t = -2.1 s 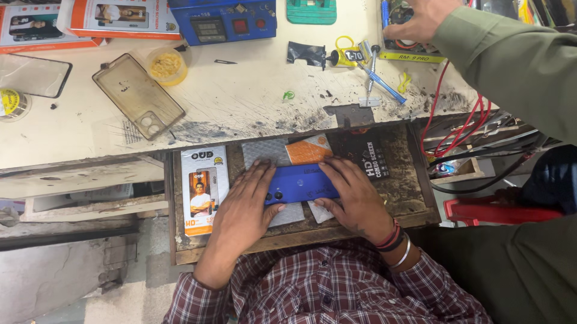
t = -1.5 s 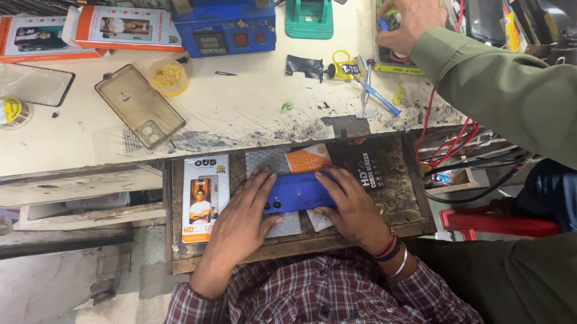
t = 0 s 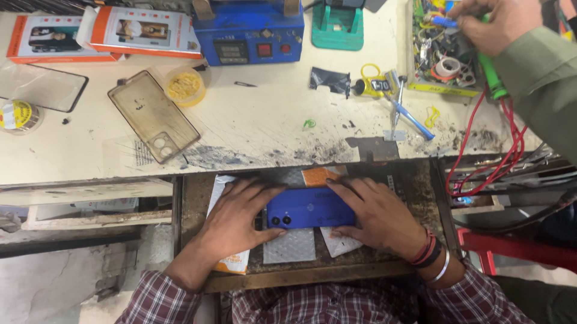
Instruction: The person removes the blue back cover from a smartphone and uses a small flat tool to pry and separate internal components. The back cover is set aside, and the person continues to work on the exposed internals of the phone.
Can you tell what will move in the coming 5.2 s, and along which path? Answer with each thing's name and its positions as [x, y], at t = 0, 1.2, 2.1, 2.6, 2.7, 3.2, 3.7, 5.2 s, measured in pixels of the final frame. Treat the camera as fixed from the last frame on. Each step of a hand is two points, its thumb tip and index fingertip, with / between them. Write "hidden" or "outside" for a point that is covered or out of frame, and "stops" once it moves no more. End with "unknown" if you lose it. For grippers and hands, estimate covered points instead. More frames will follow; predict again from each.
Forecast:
blue phone back cover: [309, 207] [322, 205] [323, 201] [320, 201] [320, 201] [317, 199] stops
smartphone body: [309, 207] [322, 205] [323, 201] [320, 201] [320, 201] [316, 200] stops
left hand: [282, 237]/[280, 187] [296, 232]/[288, 189] [300, 228]/[289, 185] [296, 229]/[286, 185] [297, 230]/[286, 185] [294, 226]/[284, 182] stops
right hand: [334, 236]/[332, 183] [354, 229]/[360, 182] [354, 223]/[365, 178] [348, 222]/[362, 179] [348, 222]/[362, 180] [344, 222]/[359, 178] [344, 215]/[360, 179] [343, 198]/[335, 187]

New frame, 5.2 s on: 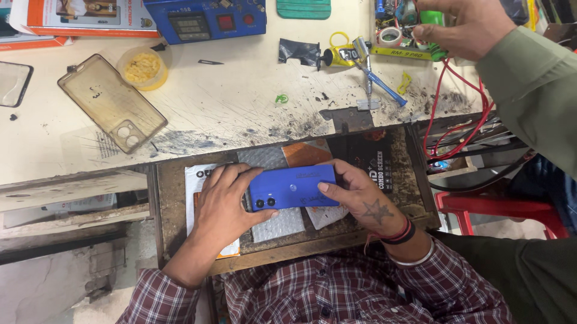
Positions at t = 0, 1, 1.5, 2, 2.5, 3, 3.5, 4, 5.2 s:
blue phone back cover: [293, 187] [289, 189] [290, 188] [293, 189] [295, 189] [299, 189] [308, 194] [307, 197] [303, 208]
smartphone body: [291, 188] [289, 187] [290, 187] [293, 189] [295, 188] [299, 189] [303, 180] [304, 180] [306, 186]
left hand: [274, 216]/[260, 171] [274, 215]/[259, 171] [276, 215]/[259, 172] [275, 212]/[258, 172] [275, 213]/[257, 172] [277, 214]/[261, 174] [283, 219]/[267, 178] [285, 218]/[267, 182] [283, 220]/[270, 173]
right hand: [320, 186]/[312, 176] [321, 190]/[308, 180] [317, 195]/[312, 177] [318, 195]/[314, 177] [318, 195]/[315, 179] [322, 194]/[320, 176] [325, 202]/[319, 188] [325, 200]/[324, 199] [324, 221]/[318, 215]

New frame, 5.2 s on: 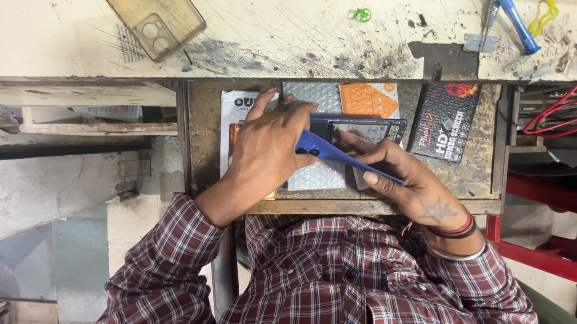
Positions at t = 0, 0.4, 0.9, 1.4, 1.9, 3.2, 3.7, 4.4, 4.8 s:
blue phone back cover: [344, 157] [345, 159] [351, 163] [385, 175] [378, 54] [352, 30] stops
smartphone body: [352, 133] [352, 134] [351, 133] [346, 133] [349, 137] [349, 143] [342, 140] [358, 127] [365, 141]
left hand: [316, 165]/[313, 110] [316, 166]/[310, 110] [317, 165]/[301, 138] [319, 165]/[312, 104] [320, 163]/[318, 110] [317, 176]/[319, 118] [311, 173]/[312, 113] [318, 144]/[318, 108] [319, 130]/[321, 91]
right hand: [365, 177]/[359, 169] [364, 180]/[357, 172] [371, 180]/[364, 174] [419, 187]/[416, 183] [429, 75]/[412, 61] [366, 172]/[380, 124] [360, 164]/[378, 119] [401, 140]/[391, 124] [413, 136]/[401, 134]

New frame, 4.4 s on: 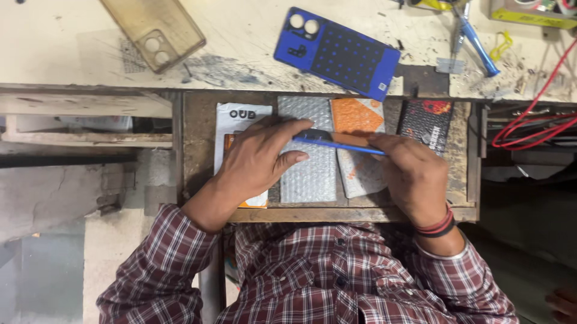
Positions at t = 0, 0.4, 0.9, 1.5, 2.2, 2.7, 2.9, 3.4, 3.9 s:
smartphone body: [344, 142] [351, 155] [355, 146] [353, 146] [334, 151] [335, 150] [334, 149] stops
small blue screwdriver: [476, 43] [476, 43] [476, 43] [476, 43] [476, 43] [476, 43] [476, 43] [502, 25] [383, 151]
left hand: [307, 158]/[306, 124] [308, 145]/[309, 108] [311, 155]/[311, 109] [308, 150]/[307, 105] [285, 162]/[312, 132] [305, 190]/[317, 132] [304, 188]/[315, 126] [303, 176]/[313, 128] [302, 172]/[310, 125]
right hand: [384, 155]/[375, 140] [395, 151]/[385, 149] [403, 149]/[391, 146] [396, 159]/[386, 151] [363, 172]/[363, 156] [389, 156]/[393, 141] [469, 83]/[487, 64] [485, 47]/[502, 39] [389, 158]/[390, 159]

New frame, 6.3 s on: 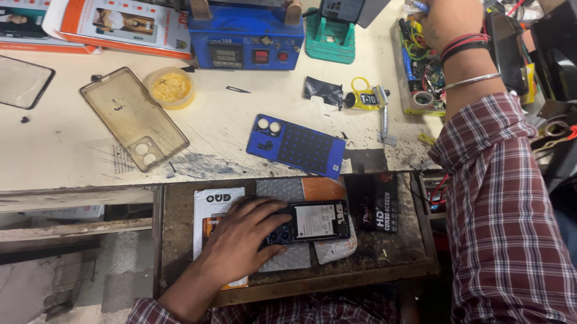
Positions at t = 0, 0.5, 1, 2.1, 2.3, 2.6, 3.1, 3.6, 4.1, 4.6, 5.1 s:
small blue screwdriver: hidden hidden [512, 5] [347, 211] [347, 213] [347, 214] [350, 215] [347, 216] [349, 216] [340, 216] [335, 216]
flat orange tool: hidden hidden [456, 43] [466, 74] [466, 74] [466, 74] hidden hidden hidden hidden hidden
left hand: [282, 251]/[287, 218] [286, 251]/[290, 217] [284, 246]/[289, 213] [279, 240]/[282, 196] [278, 242]/[281, 198] [278, 242]/[283, 198] [279, 245]/[282, 199] [278, 245]/[282, 197] [279, 244]/[282, 196] [279, 241]/[281, 195] [280, 250]/[281, 194]

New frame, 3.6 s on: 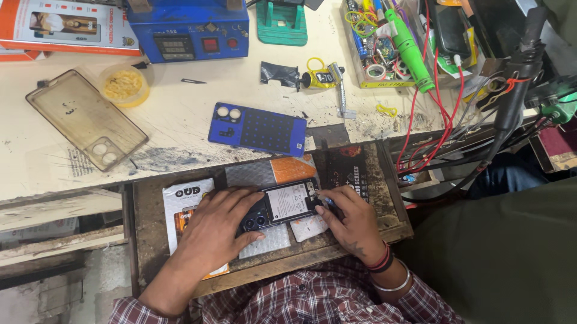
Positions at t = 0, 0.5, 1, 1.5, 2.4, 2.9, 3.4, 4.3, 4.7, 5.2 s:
small blue screwdriver: [325, 200] [327, 200] [318, 201] [313, 202] [316, 204] [316, 205] [316, 205] [333, 210] [338, 206] [344, 207]
left hand: [261, 238]/[259, 190] [262, 237]/[260, 189] [261, 234]/[258, 189] [264, 243]/[258, 188] [260, 243]/[255, 187] [260, 247]/[256, 193] [261, 247]/[256, 190] [264, 247]/[260, 194] stops
right hand: [319, 208]/[321, 192] [319, 209]/[320, 191] [307, 222]/[313, 185] [304, 225]/[306, 184] [309, 229]/[309, 187] [308, 230]/[308, 188] [308, 229]/[310, 189] [341, 215]/[338, 204] [350, 213]/[345, 201] [357, 214]/[351, 202]

